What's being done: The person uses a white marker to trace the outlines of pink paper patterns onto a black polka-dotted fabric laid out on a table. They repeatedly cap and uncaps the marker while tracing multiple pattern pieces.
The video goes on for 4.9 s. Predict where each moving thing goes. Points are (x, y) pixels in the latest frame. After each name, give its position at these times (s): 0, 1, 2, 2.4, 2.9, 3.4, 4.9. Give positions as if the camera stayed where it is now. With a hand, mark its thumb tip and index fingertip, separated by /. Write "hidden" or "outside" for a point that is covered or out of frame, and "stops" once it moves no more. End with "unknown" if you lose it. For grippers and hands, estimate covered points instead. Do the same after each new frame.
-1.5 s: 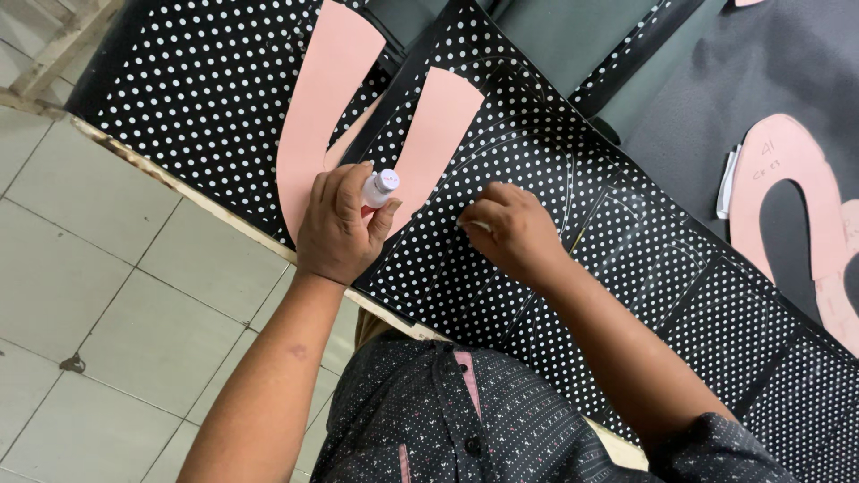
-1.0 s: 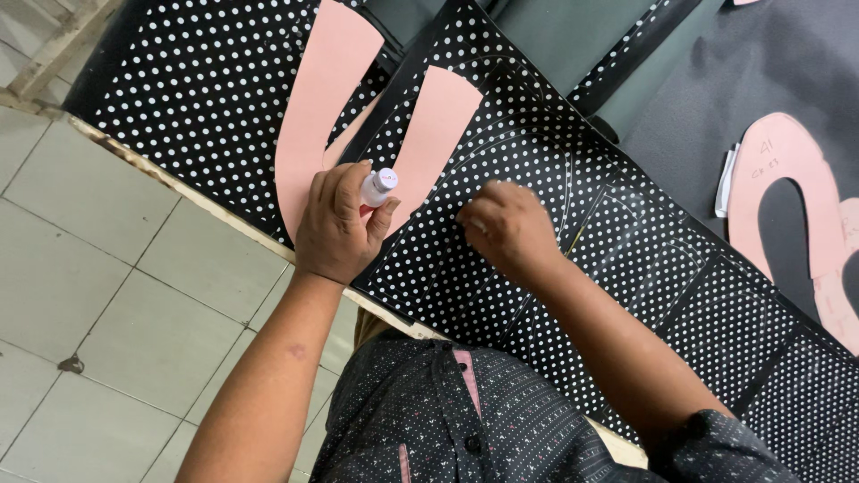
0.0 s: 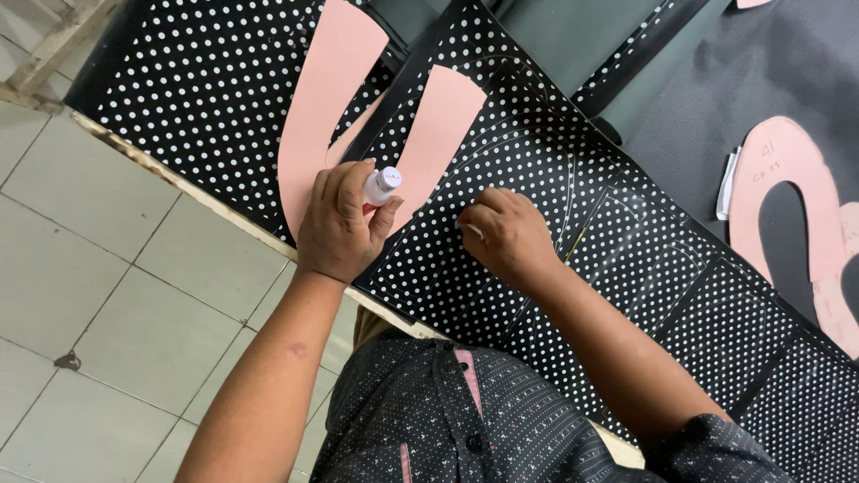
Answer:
small white bottle with red label: (381, 185) (381, 185) (382, 184) (382, 185) (383, 184) (383, 184) (373, 209)
small white wad of cloth: (466, 225) (457, 234) (456, 234) (447, 251) (463, 230) (460, 233) (470, 275)
left hand: (402, 197)/(370, 161) (404, 196)/(371, 159) (402, 199)/(370, 162) (403, 197)/(370, 161) (404, 198)/(371, 162) (402, 198)/(369, 162) (386, 229)/(372, 186)
right hand: (466, 227)/(464, 220) (463, 239)/(459, 233) (463, 237)/(460, 230) (456, 256)/(449, 249) (466, 234)/(465, 229) (463, 243)/(461, 239) (474, 288)/(473, 279)

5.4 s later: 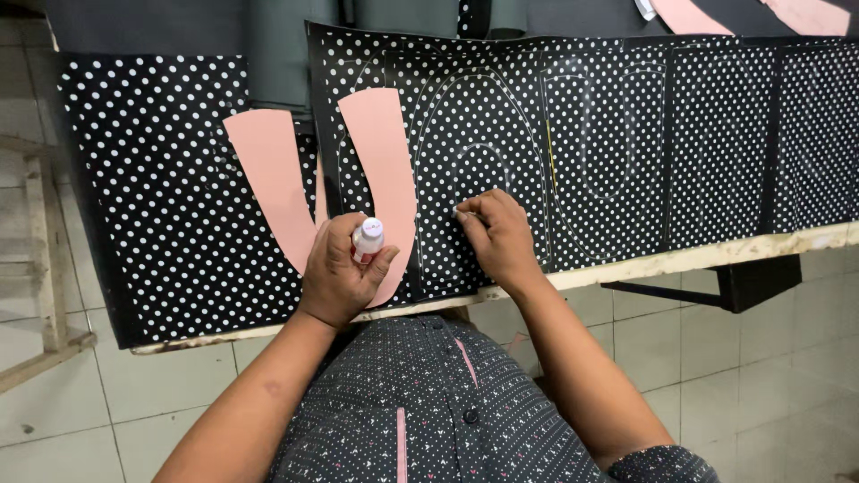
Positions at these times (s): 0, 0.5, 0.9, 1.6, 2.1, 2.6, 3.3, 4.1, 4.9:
small white bottle with red label: (368, 237) (371, 240) (371, 240) (372, 239) (379, 244) (379, 244) (432, 274) (418, 270) (405, 265)
small white wad of cloth: (458, 212) (456, 212) (461, 225) (467, 222) (464, 217) (462, 212) (463, 272) (466, 267) (469, 246)
left hand: (395, 250)/(361, 218) (397, 253)/(366, 223) (396, 252)/(365, 223) (397, 252)/(368, 221) (403, 258)/(376, 220) (403, 258)/(376, 221) (424, 293)/(434, 254) (423, 284)/(422, 250) (421, 276)/(412, 239)
right hand: (461, 216)/(463, 213) (462, 218)/(463, 216) (467, 231)/(467, 229) (473, 225)/(474, 224) (468, 218)/(469, 215) (468, 215)/(468, 213) (476, 281)/(471, 271) (472, 271)/(466, 268) (470, 250)/(471, 249)

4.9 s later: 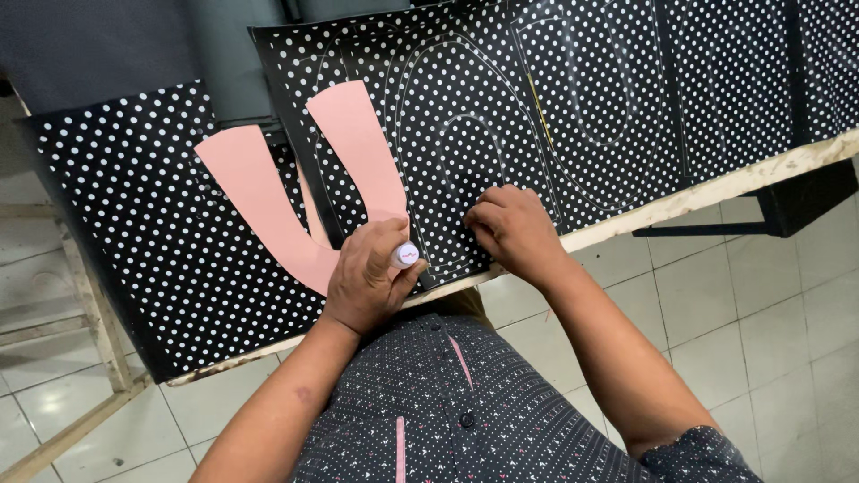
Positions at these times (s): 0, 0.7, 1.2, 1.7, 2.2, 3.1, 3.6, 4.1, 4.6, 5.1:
small white bottle with red label: (404, 255) (404, 255) (404, 255) (404, 254) (403, 255) (404, 255) (403, 255) (404, 256) (403, 255) (386, 262)
small white wad of cloth: (470, 223) (471, 221) (471, 226) (471, 231) (471, 235) (491, 238) (480, 246) (493, 231) (493, 230) (500, 207)
left hand: (424, 263)/(405, 228) (426, 264)/(405, 230) (425, 263)/(404, 232) (425, 263)/(406, 231) (426, 264)/(405, 232) (425, 263)/(405, 233) (426, 264)/(405, 233) (426, 264)/(404, 231) (427, 264)/(405, 231) (407, 269)/(388, 236)
right hand: (472, 226)/(472, 225) (477, 222)/(476, 219) (475, 238)/(478, 236) (475, 236)/(477, 235) (476, 236)/(477, 233) (492, 239)/(494, 238) (479, 248)/(483, 247) (496, 235)/(497, 236) (498, 231)/(496, 232) (509, 209)/(505, 208)

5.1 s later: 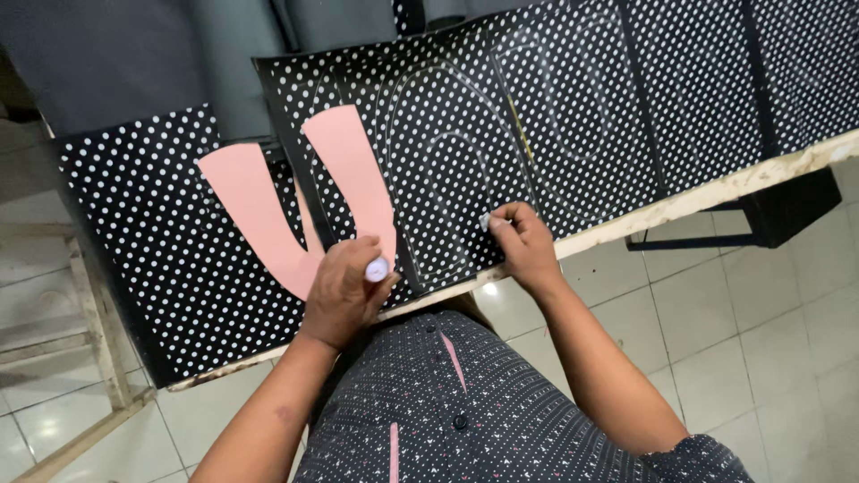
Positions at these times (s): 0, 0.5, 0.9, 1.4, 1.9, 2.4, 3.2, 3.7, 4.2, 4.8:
small white bottle with red label: (376, 271) (369, 253) stops
small white wad of cloth: (487, 220) (490, 140) (480, 121) (468, 143) (474, 125) (463, 138) (501, 105) (479, 163) (482, 161) (475, 151)
left hand: (397, 278)/(377, 246) (395, 253)/(364, 231) stops
right hand: (495, 222)/(492, 221) (495, 146)/(495, 142) (483, 125)/(486, 120) (473, 143)/(476, 142) (480, 127)/(483, 126) (466, 141)/(468, 139) (511, 105)/(506, 101) (485, 166)/(485, 161) (487, 165)/(488, 162) (481, 152)/(481, 148)

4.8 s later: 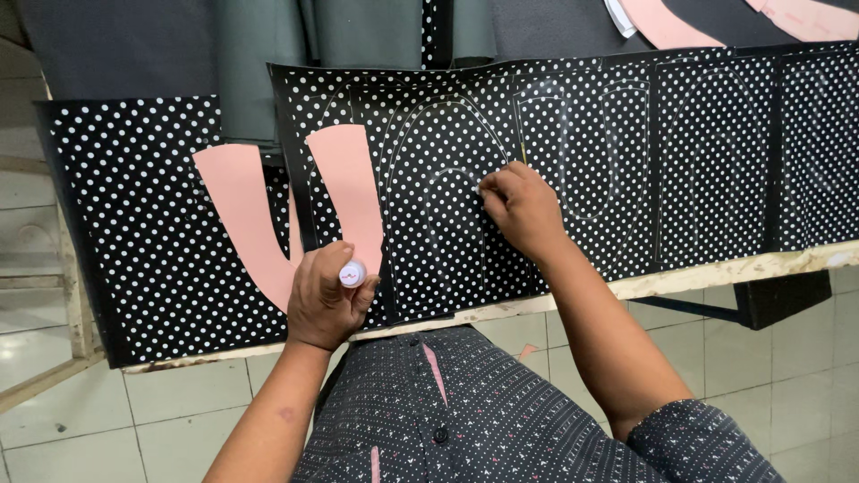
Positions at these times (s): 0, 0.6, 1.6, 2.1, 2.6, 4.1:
small white wad of cloth: (479, 189) (509, 179) (492, 202) (498, 193) stops
right hand: (485, 191)/(486, 187) (512, 183)/(514, 181) (494, 204)/(499, 203) (504, 195)/(504, 192) (494, 197)/(496, 196) (496, 199)/(493, 188)

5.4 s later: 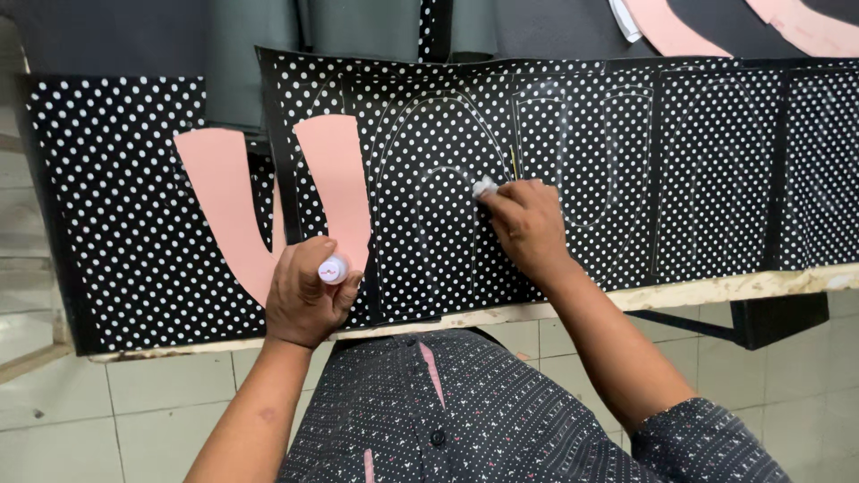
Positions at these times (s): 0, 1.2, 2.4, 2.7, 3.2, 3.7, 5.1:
small white bottle with red label: (333, 270) (331, 269) (346, 268) (388, 295) (387, 290) stops
small white wad of cloth: (483, 188) (492, 204) (528, 153) (486, 212) (461, 169) (469, 209) (473, 191)
left hand: (363, 273)/(330, 245) (363, 271)/(330, 244) (373, 273)/(339, 243) (413, 287)/(374, 274) (408, 278)/(371, 275) stops
right hand: (491, 214)/(482, 201) (497, 198)/(499, 189) (521, 150)/(520, 147) (497, 206)/(493, 203) (473, 173)/(469, 175) (472, 189)/(486, 189) (481, 184)/(476, 181)

